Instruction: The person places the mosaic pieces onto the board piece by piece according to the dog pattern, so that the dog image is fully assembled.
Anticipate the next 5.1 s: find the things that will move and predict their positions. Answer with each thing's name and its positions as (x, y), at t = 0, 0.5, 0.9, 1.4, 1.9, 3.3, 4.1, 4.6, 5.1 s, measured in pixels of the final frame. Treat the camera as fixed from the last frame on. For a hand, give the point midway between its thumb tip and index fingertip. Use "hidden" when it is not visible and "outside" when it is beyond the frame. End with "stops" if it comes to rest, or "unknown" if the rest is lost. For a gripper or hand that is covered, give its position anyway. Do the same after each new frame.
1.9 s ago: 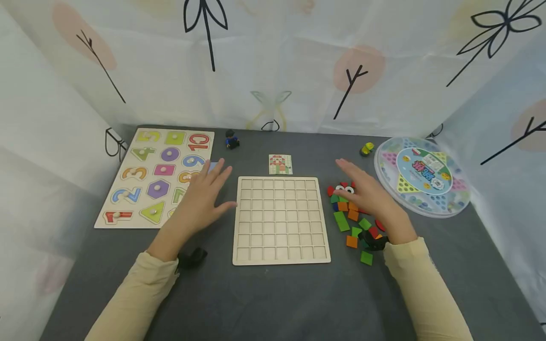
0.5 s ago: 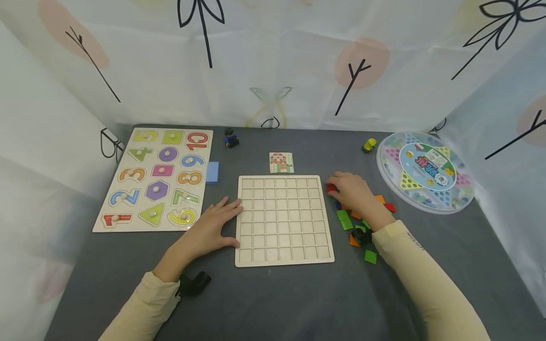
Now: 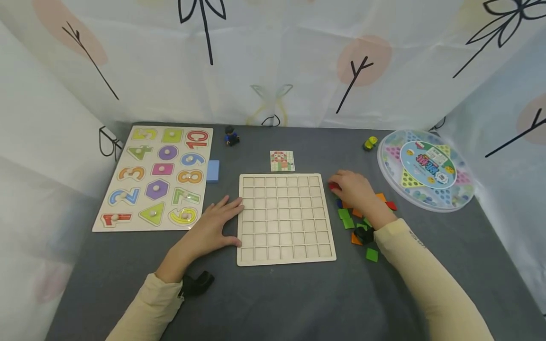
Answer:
red quarter-circle tile: (334, 186) (335, 187) (334, 184) (277, 174) (260, 181) stops
orange square tile: (347, 204) (347, 204) (347, 204) (347, 204) (347, 204) hidden (347, 204) (303, 177) (272, 180)
right hand: (325, 188) (329, 188) (328, 186) (273, 179) (254, 183) (337, 202) (342, 206) (298, 180) (266, 182)

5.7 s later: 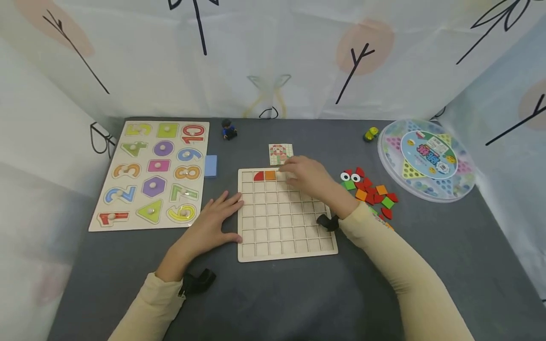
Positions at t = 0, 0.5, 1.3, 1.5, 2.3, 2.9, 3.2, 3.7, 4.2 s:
red quarter-circle tile: (360, 171) (361, 170) (363, 168) (362, 169) (282, 171) stops
right hand: (279, 177) (354, 170) (356, 171) (355, 171) (276, 173) (273, 176) (274, 175) (280, 172) (359, 175)

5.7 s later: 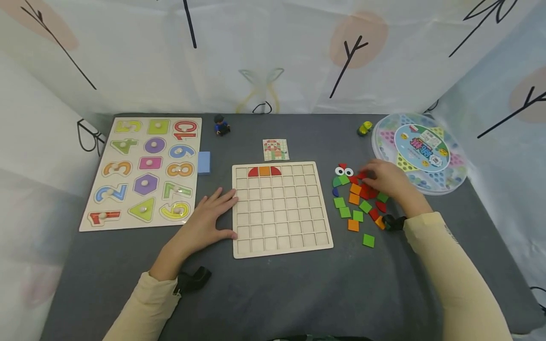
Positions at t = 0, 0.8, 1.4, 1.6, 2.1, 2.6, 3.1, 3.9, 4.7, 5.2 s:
red quarter-circle tile: (363, 175) (262, 175) (241, 183) stops
green square tile: (344, 179) (344, 179) (344, 179) (344, 179) (344, 179) (344, 179) (344, 179) (346, 180) (244, 193) (240, 194)
right hand: (358, 177) (258, 178) (237, 185) (237, 185) (235, 186) (249, 182) (335, 182) (340, 181) (237, 193) (235, 196)

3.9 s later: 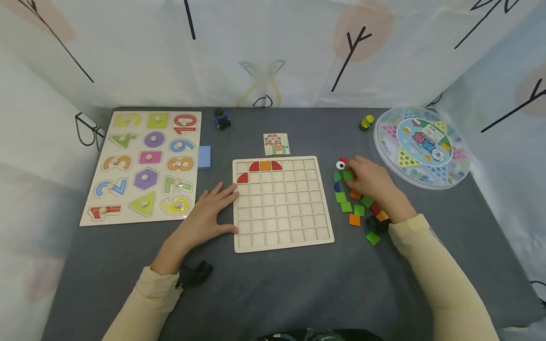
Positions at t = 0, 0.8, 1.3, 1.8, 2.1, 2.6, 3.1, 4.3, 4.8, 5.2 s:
green square tile: (348, 175) (244, 188) stops
red quarter-circle tile: (366, 182) (366, 182) (366, 182) (366, 182) (366, 182) (366, 182) (366, 182) (366, 182) (363, 178) (353, 173)
right hand: (342, 176) (238, 188) (235, 192) (257, 181) (321, 177) (338, 187) (340, 186) (358, 178) (356, 180) (345, 176)

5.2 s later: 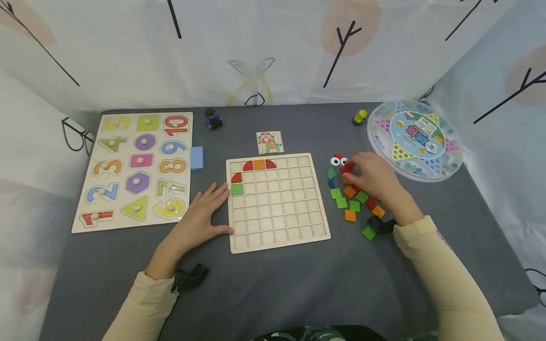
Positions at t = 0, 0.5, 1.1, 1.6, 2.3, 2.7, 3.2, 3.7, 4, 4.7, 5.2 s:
red quarter-circle tile: (347, 170) (244, 193) (236, 201) stops
round white eye tile: (334, 161) (334, 161) (334, 161) (334, 161) (334, 161) (335, 162) (292, 165) (251, 176) stops
right hand: (339, 173) (240, 195) (232, 203) (247, 189) (335, 163) (332, 163) (288, 166) (247, 176) (245, 178) (243, 177) (298, 157)

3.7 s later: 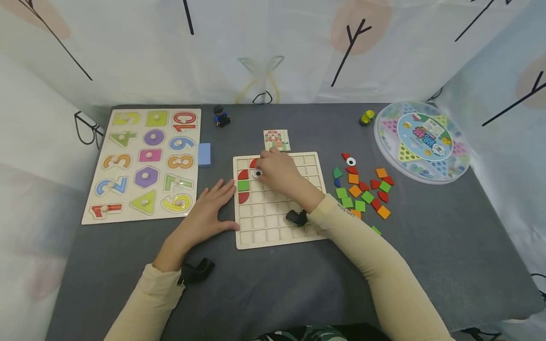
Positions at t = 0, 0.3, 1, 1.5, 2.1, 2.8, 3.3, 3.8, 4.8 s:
red triangle tile: (346, 155) (346, 155) (346, 155) (345, 154) (345, 153) (344, 151) (276, 165) (265, 174) (267, 174)
right hand: (253, 174) (252, 175) (249, 175) (304, 155) (342, 155) (337, 154) (269, 168) (260, 177) (347, 161)

